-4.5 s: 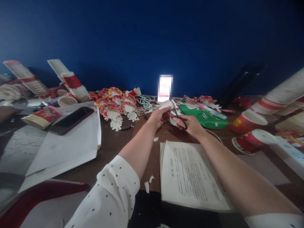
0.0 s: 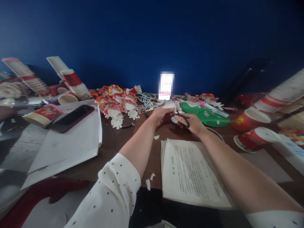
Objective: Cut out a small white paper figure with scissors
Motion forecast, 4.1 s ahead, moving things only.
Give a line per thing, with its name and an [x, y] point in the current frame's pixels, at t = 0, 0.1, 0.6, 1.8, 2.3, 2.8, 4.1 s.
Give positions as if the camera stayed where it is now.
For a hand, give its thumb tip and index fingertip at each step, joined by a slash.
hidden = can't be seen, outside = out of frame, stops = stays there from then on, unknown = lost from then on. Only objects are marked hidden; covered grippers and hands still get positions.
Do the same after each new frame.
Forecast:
small white paper figure: [171, 106] [171, 106] [173, 107] [175, 112] [174, 114] [172, 115] [176, 114]

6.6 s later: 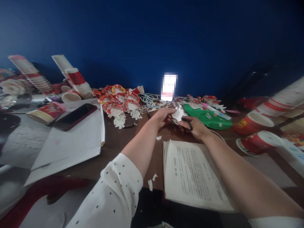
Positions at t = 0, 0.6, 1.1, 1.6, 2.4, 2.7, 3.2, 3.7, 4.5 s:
black-handled scissors: [184, 120] [186, 121] [185, 121] [184, 121] [192, 113] [188, 115] [183, 117] [193, 111] [200, 111]
small white paper figure: [178, 114] [180, 114] [181, 113] [181, 113] [177, 109] [181, 104] [183, 104] [184, 107] [187, 111]
left hand: [177, 110]/[173, 111] [180, 109]/[173, 111] [178, 110]/[173, 112] [179, 109]/[173, 111] [176, 108]/[171, 107] [177, 104]/[172, 104] [183, 103]/[175, 106] [183, 109]/[177, 109] [187, 117]/[182, 116]
right hand: [176, 122]/[180, 126] [176, 119]/[180, 125] [176, 118]/[181, 126] [174, 118]/[182, 125] [182, 112]/[183, 110] [181, 113]/[180, 111] [171, 117]/[175, 116] [182, 110]/[186, 110] [191, 107]/[194, 107]

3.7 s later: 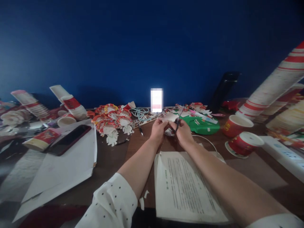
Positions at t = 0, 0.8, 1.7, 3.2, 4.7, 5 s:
black-handled scissors: [179, 120] [185, 120] [168, 127] stops
small white paper figure: [170, 118] [174, 121] [159, 114] [160, 115] stops
left hand: [169, 120]/[165, 120] [175, 127]/[170, 126] [163, 117]/[161, 120] [165, 118]/[161, 121] stops
right hand: [168, 121]/[173, 120] [177, 117]/[180, 116] [162, 131]/[166, 134] stops

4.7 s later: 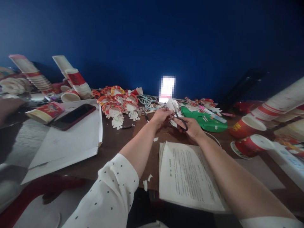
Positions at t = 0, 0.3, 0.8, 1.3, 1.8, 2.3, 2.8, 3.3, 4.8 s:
left hand: [175, 110]/[171, 112] [175, 110]/[171, 112] [172, 104]/[169, 109] [172, 106]/[169, 109] [175, 107]/[171, 109] stops
right hand: [174, 118]/[176, 127] [173, 119]/[175, 126] [171, 121]/[172, 126] [173, 120]/[171, 122] [173, 120]/[171, 120] [174, 119]/[172, 119] [174, 118]/[172, 120] [174, 121]/[171, 119] [175, 118]/[176, 123]

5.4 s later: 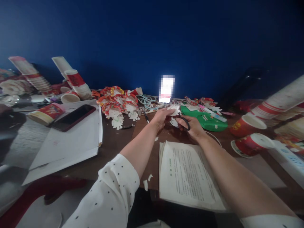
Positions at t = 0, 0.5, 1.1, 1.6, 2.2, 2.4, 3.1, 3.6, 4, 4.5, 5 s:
black-handled scissors: [181, 117] [181, 117] [181, 119] [180, 119] [181, 120] [182, 120] [178, 117] [178, 117] [177, 117] [179, 119] [193, 110]
small white paper figure: [174, 110] [175, 112] [176, 113] [175, 114] [177, 112] [177, 112] [173, 112] [172, 112] [173, 113] [175, 114] [178, 117]
right hand: [175, 118]/[177, 125] [174, 117]/[177, 125] [175, 119]/[179, 127] [173, 120]/[178, 127] [173, 120]/[178, 127] [173, 120]/[177, 126] [177, 121]/[176, 116] [177, 121]/[177, 115] [178, 121]/[176, 117] [177, 121]/[177, 117] [181, 112]/[184, 110]

